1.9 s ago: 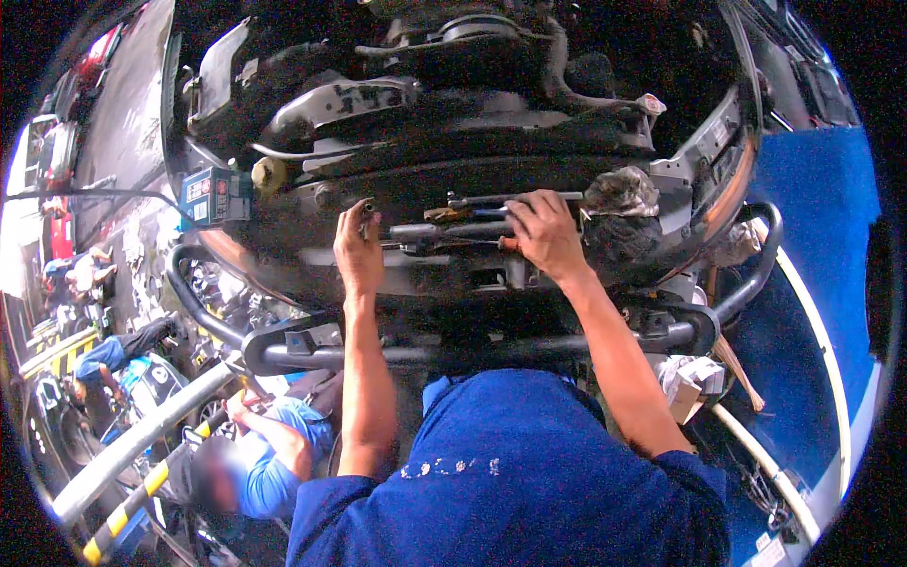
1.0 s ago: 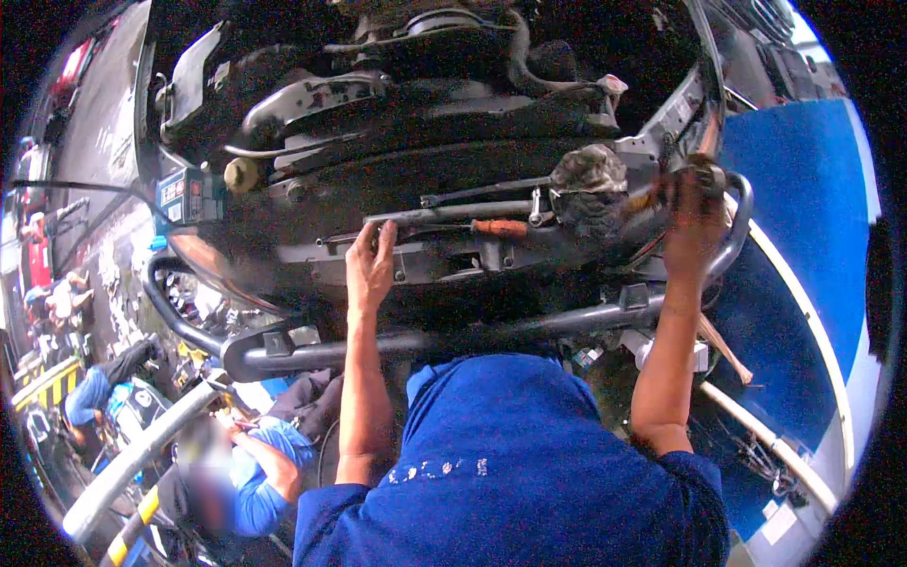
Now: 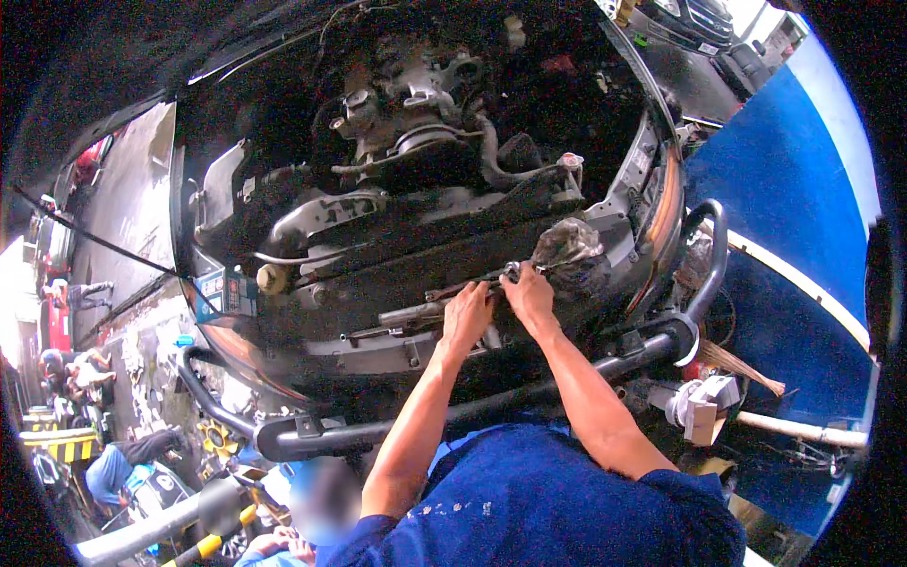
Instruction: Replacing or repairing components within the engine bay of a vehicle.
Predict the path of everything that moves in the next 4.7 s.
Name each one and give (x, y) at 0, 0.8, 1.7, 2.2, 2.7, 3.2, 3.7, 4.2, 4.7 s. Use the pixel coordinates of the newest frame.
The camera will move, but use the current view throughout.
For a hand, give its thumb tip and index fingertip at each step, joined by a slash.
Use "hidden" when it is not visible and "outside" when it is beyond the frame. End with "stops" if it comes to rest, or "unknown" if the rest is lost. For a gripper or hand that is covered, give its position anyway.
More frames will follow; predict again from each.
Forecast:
ratchet wrench with yellow-brown handle: (527, 271) (516, 277) (533, 297) (541, 254) (485, 99) (485, 99) (471, 67) (468, 87) hidden
deep metal socket: (488, 288) (477, 292) (494, 305) (465, 231) (467, 104) hidden hidden hidden hidden
left hand: (486, 300)/(484, 287) (486, 299)/(486, 285) (487, 284)/(474, 318) (446, 250)/(439, 234) (401, 233)/(387, 213) (399, 234)/(387, 211) (395, 237)/(385, 215) stops
right hand: (501, 276)/(520, 269) (515, 285)/(508, 249) (514, 303)/(524, 281) (508, 226)/(516, 221) (467, 97)/(476, 86) (444, 102)/(451, 97) (448, 59)/(465, 57) (422, 65)/(434, 67) (437, 45)/(440, 40)

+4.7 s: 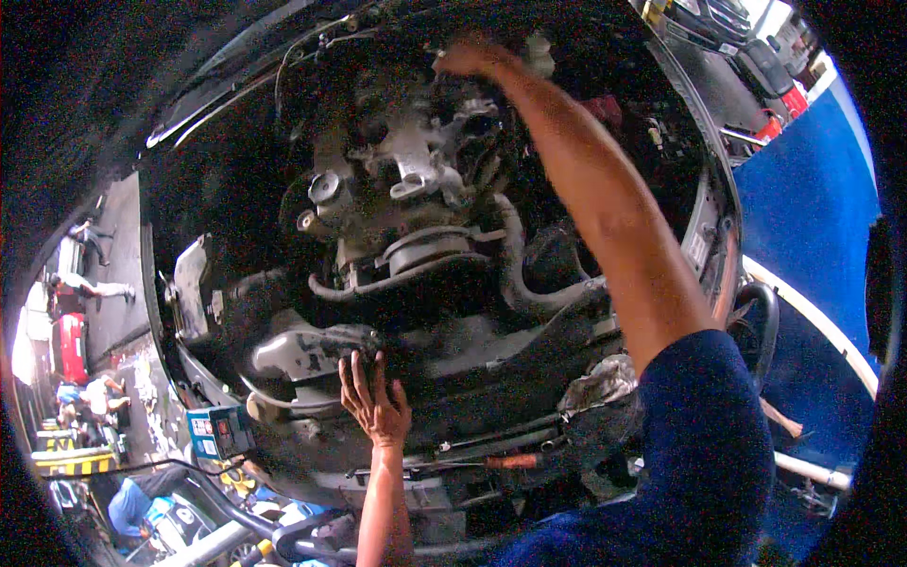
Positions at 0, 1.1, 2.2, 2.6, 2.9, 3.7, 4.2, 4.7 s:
ratchet wrench with yellow-brown handle: hidden (464, 106) (441, 90) (492, 132) (560, 390) (538, 412) (516, 421) (516, 421)
deep metal socket: hidden hidden hidden (425, 153) (496, 410) (411, 408) (431, 196) (438, 160)
left hand: (394, 378)/(380, 354) (395, 380)/(380, 356) (393, 380)/(377, 357) (395, 373)/(378, 350) (431, 385)/(415, 365) (421, 404)/(412, 389) (444, 205)/(425, 177) (447, 165)/(427, 142)
right hand: (437, 79)/(440, 69) (412, 77)/(431, 91) (424, 95)/(423, 85) (476, 121)/(463, 100) (529, 394)/(541, 374) (490, 448)/(480, 419) (699, 282)/(723, 270) (701, 287)/(724, 271)

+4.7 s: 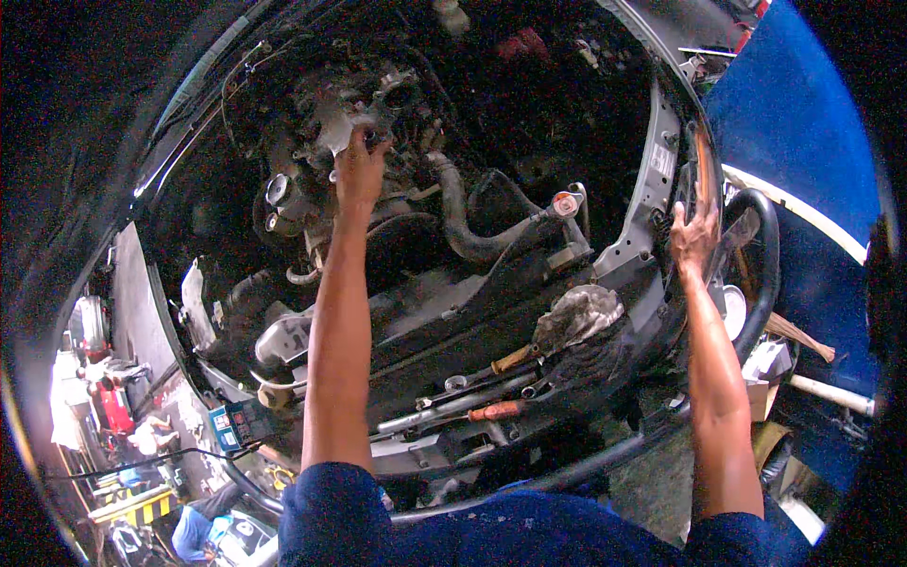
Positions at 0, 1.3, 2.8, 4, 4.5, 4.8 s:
deep metal socket: (371, 139) (373, 135) (368, 127) (386, 115) hidden hidden
left hand: (380, 141)/(358, 126) (386, 134)/(367, 117) (385, 127)/(359, 112) (394, 130)/(376, 108) unknown
right hand: (680, 202)/(701, 180) (679, 205)/(700, 182) (592, 304)/(596, 274) (409, 533)/(406, 507) (484, 478)/(475, 450) (523, 422)/(518, 382)

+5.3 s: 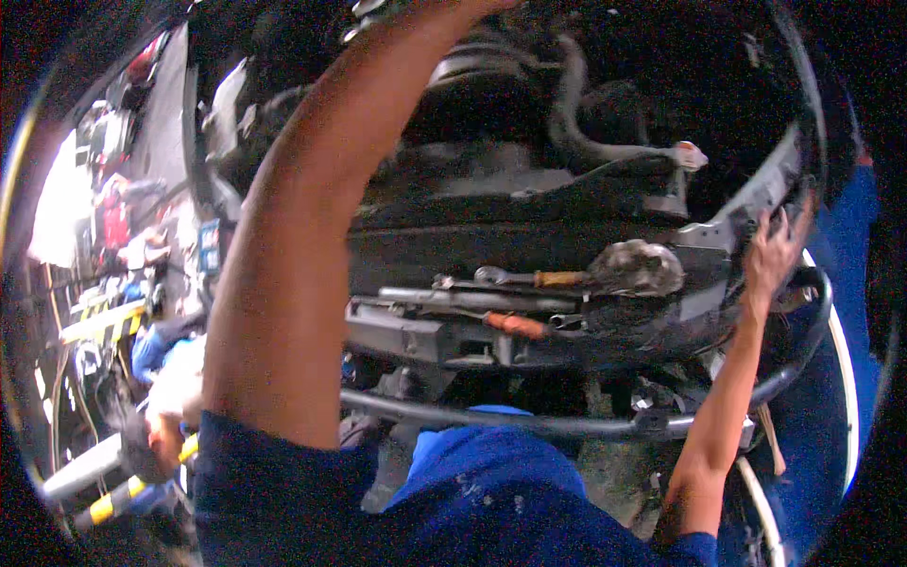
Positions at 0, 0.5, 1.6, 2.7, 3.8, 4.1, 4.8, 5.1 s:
left hand: outside outside (510, 6)/(508, 1) (511, 0)/outside (603, 20)/(619, 2) (659, 67)/(656, 62) (660, 55)/(660, 55) (654, 34)/(651, 34)
right hand: (767, 207)/(789, 191) (754, 194)/(776, 196) stops

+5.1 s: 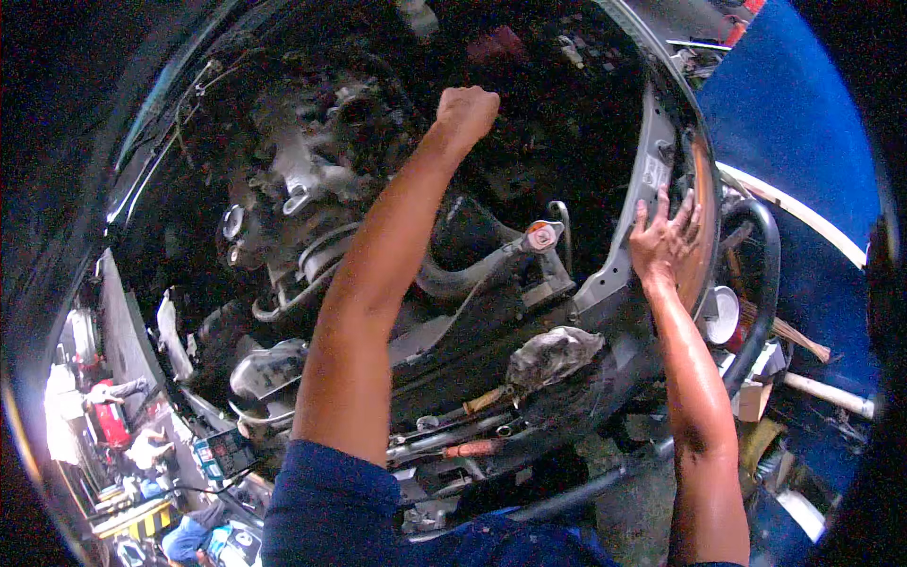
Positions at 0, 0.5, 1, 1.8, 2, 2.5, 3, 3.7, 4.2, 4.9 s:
left hand: (477, 112)/(475, 113) (316, 132)/(316, 133) (322, 120)/(323, 111) (314, 121)/(316, 108) (319, 118)/(306, 115) (322, 108)/(309, 99) (320, 111)/(310, 109) (322, 110)/(309, 101) (320, 107)/(312, 96) (316, 115)/(302, 108)

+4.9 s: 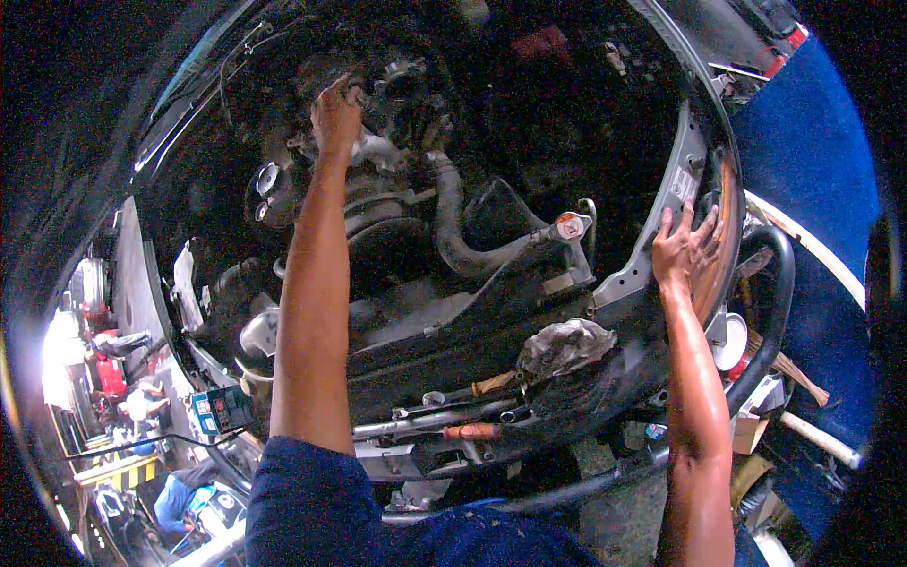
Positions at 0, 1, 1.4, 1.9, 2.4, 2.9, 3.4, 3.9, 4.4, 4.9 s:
left hand: (361, 87)/(347, 79) (366, 80)/(344, 70) (358, 82)/(356, 71) (365, 97)/(365, 91) (367, 116)/(359, 112) (440, 105)/(461, 91) (548, 125)/(545, 121) (359, 66)/(356, 64) (360, 71)/(363, 69) (357, 76)/(359, 72)

